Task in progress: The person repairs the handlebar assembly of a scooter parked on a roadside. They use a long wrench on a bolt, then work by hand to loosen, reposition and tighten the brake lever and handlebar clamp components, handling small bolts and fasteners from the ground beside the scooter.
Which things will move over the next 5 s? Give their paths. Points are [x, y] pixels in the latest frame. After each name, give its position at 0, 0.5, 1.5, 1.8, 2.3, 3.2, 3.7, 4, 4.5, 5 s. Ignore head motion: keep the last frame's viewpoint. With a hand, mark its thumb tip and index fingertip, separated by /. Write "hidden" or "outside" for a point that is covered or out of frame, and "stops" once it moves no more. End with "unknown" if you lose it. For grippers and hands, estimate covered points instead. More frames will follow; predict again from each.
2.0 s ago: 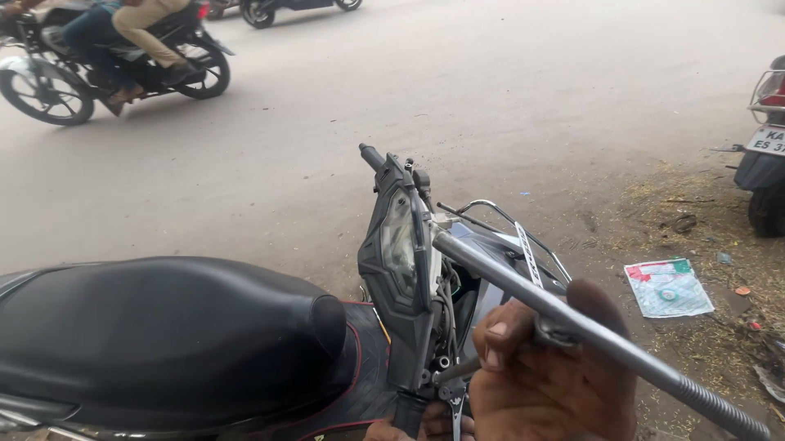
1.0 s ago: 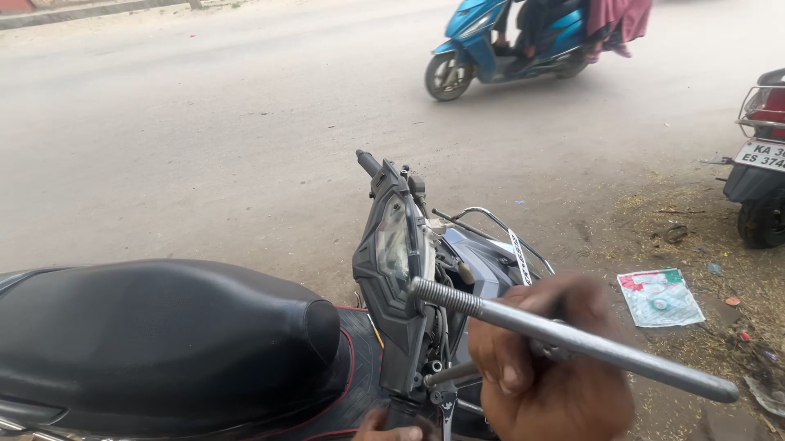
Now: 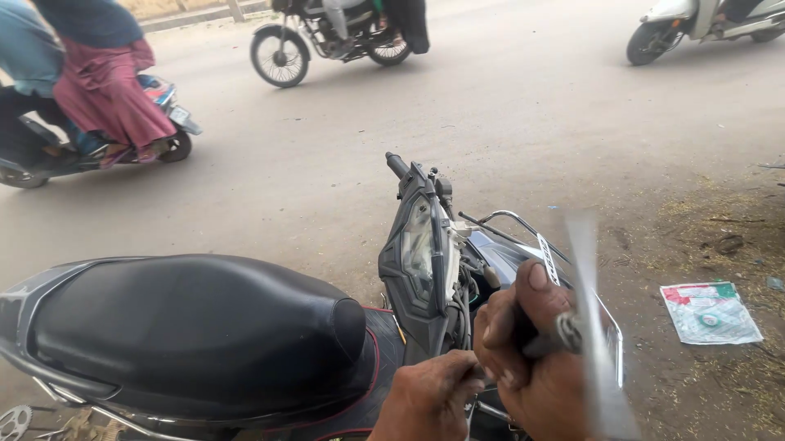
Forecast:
metal T-handle socket wrench: [554, 337] [543, 311] [577, 361] [329, 203] [250, 340] [184, 310] [205, 294] stops
silver brake lever with black bracket: [463, 408] [463, 408] outside [451, 414] [467, 418] [467, 418] [467, 418] [467, 418] [466, 416] [483, 403]
black rubber handlebar grip: hidden hidden hidden [405, 440] [405, 440] [405, 440] [405, 440] [405, 440] [408, 400] [414, 403]
left hand: [485, 400]/[481, 379] [490, 368]/[479, 345] [478, 370]/[481, 349] [419, 333]/[423, 319] [280, 358]/[278, 349] [204, 309]/[197, 316] [264, 347]/[254, 353] [339, 376]/[335, 374] [449, 377]/[424, 370] [443, 366]/[425, 376]
right hand: [547, 270]/[504, 327] [538, 247]/[498, 317] [450, 380]/[442, 333] [432, 382]/[428, 364] [537, 397]/[535, 382] outside outside unknown

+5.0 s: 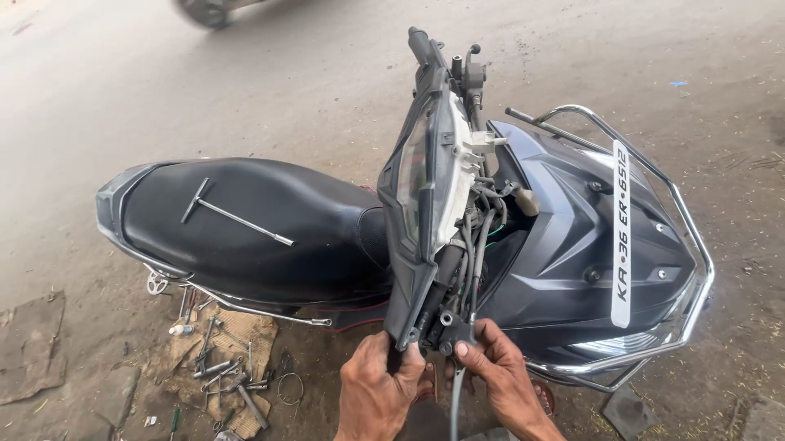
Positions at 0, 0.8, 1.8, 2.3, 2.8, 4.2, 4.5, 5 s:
silver brake lever with black bracket: [459, 380] [459, 368] [474, 366] [474, 367] [460, 362] [450, 361] [455, 359] [453, 366]
black rubber handlebar grip: [395, 360] [396, 354] [398, 343] [412, 344] [409, 343] [407, 350] [410, 352] [411, 356]
left hand: [418, 338]/[402, 342] [432, 344]/[409, 334] [435, 341]/[412, 333] [442, 349]/[414, 345] [422, 350]/[396, 334] [412, 364]/[388, 338] [413, 363]/[391, 333] [418, 371]/[391, 341]
right hand: [459, 342]/[455, 338] [463, 333]/[456, 328] [465, 328]/[451, 327] [469, 314]/[454, 317] [454, 314]/[443, 324] [453, 313]/[443, 319] [457, 312]/[447, 320] [453, 315]/[440, 323]

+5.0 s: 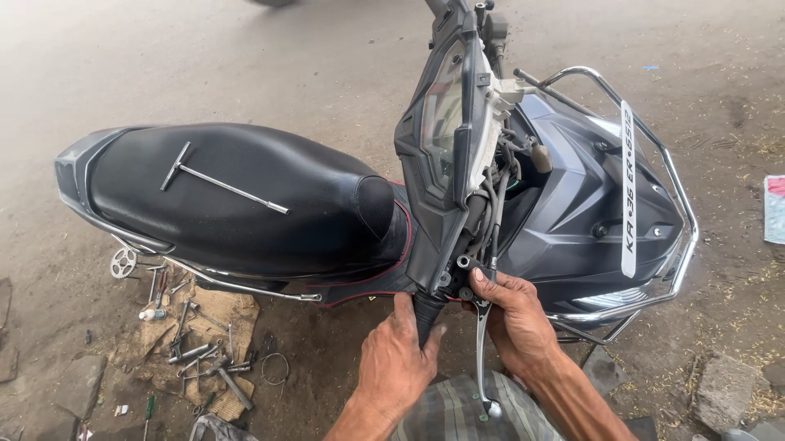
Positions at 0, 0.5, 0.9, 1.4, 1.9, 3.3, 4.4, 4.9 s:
black rubber handlebar grip: [424, 320] [415, 333] [425, 322] [425, 334] [425, 334] [428, 331] [428, 325] [430, 324]
left hand: [438, 331]/[408, 302] [437, 342]/[437, 323] [442, 338]/[411, 308] [428, 344]/[406, 313] [431, 344]/[407, 315] [429, 347]/[404, 305] [448, 333]/[420, 318] [450, 335]/[431, 316]
right hand: [477, 271]/[462, 280] [488, 270]/[472, 276] [484, 271]/[467, 277] [480, 282]/[470, 291] [479, 284]/[468, 285] [488, 287]/[484, 295] [487, 275]/[474, 282] [489, 271]/[472, 276]

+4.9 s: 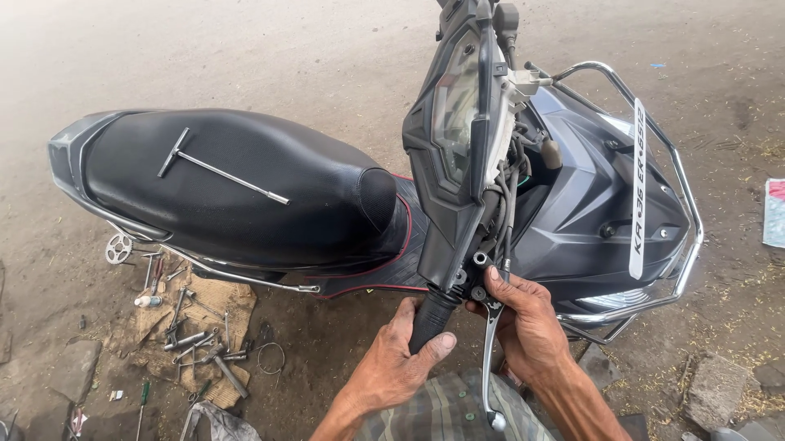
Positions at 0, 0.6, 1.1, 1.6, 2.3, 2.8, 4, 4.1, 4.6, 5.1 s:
black rubber handlebar grip: [429, 322] [424, 328] [415, 331] [426, 345] stops
left hand: [453, 335]/[432, 315] [448, 336]/[421, 324] [442, 343]/[421, 331] [517, 390]/[476, 359] [474, 321]/[475, 309] [471, 305]/[463, 300] [459, 298]/[453, 295] [459, 298]/[453, 295] [484, 296]/[474, 298] [479, 298]/[469, 294]
right hand: [493, 269]/[475, 274] [487, 278]/[469, 278] [498, 277]/[474, 280] [519, 245]/[501, 255] [499, 256]/[504, 268] [494, 258]/[490, 266] [503, 287]/[494, 284] [506, 287]/[504, 285] [510, 274]/[502, 275] [509, 289]/[500, 280]

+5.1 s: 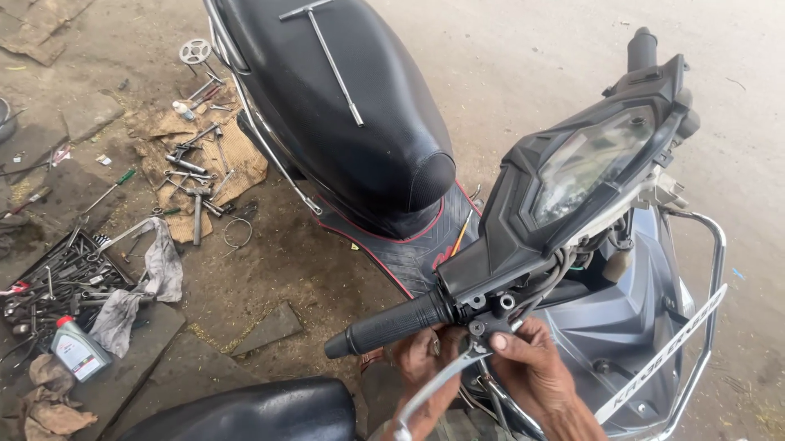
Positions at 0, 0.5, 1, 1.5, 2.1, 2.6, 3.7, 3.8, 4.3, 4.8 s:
silver brake lever with black bracket: [467, 359] [467, 353] [453, 358] [452, 364] [463, 364] [450, 362] [453, 363] [456, 360] stops
black rubber handlebar grip: [391, 326] [391, 326] [410, 313] [397, 321] [403, 318] [402, 317] [358, 333] stops
left hand: [462, 324]/[456, 314] [456, 331]/[451, 315] [404, 340]/[387, 286] [433, 370]/[412, 303] [448, 354]/[414, 280] [443, 353]/[413, 277] [447, 304]/[423, 287] [445, 302]/[423, 285] [447, 305]/[433, 283] [440, 302]/[429, 284]
right hand: [496, 337]/[493, 323] [494, 337]/[491, 319] [464, 339]/[466, 313] [461, 340]/[456, 324] [477, 327]/[469, 294] [463, 323]/[456, 297] [471, 310]/[469, 297] [473, 305]/[471, 293] [462, 315]/[468, 285] [473, 309]/[472, 298]

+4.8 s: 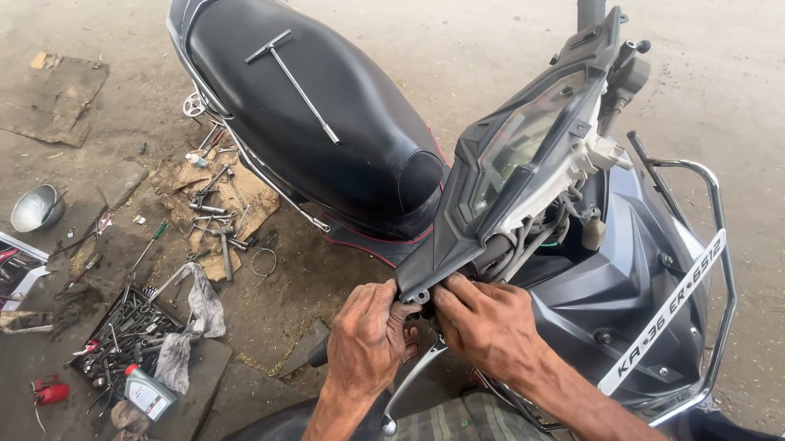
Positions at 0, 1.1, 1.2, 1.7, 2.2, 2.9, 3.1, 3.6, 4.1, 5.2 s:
silver brake lever with black bracket: [432, 353] [441, 358] [443, 360] [428, 378] [428, 378] [428, 378] [428, 378] [426, 375] [427, 377] [428, 369]
black rubber handlebar grip: [343, 339] [359, 327] [359, 328] hidden hidden [327, 371] [353, 355] [380, 336] [380, 339] [387, 336]
left hand: [411, 300]/[400, 284] [413, 300]/[396, 281] [415, 304]/[397, 283] [395, 314]/[385, 295] [443, 341]/[419, 325] [404, 333]/[382, 311] [419, 328]/[396, 304] [393, 347]/[377, 305] [399, 356]/[377, 318] [398, 354]/[377, 311]
right hand: [444, 302]/[440, 291] [447, 303]/[453, 288] [446, 303]/[453, 289] [501, 334]/[522, 323] [492, 325]/[499, 296] [612, 351]/[638, 335] [531, 364]/[540, 339] [440, 342]/[432, 333] [442, 341]/[437, 335] [446, 345]/[446, 326]

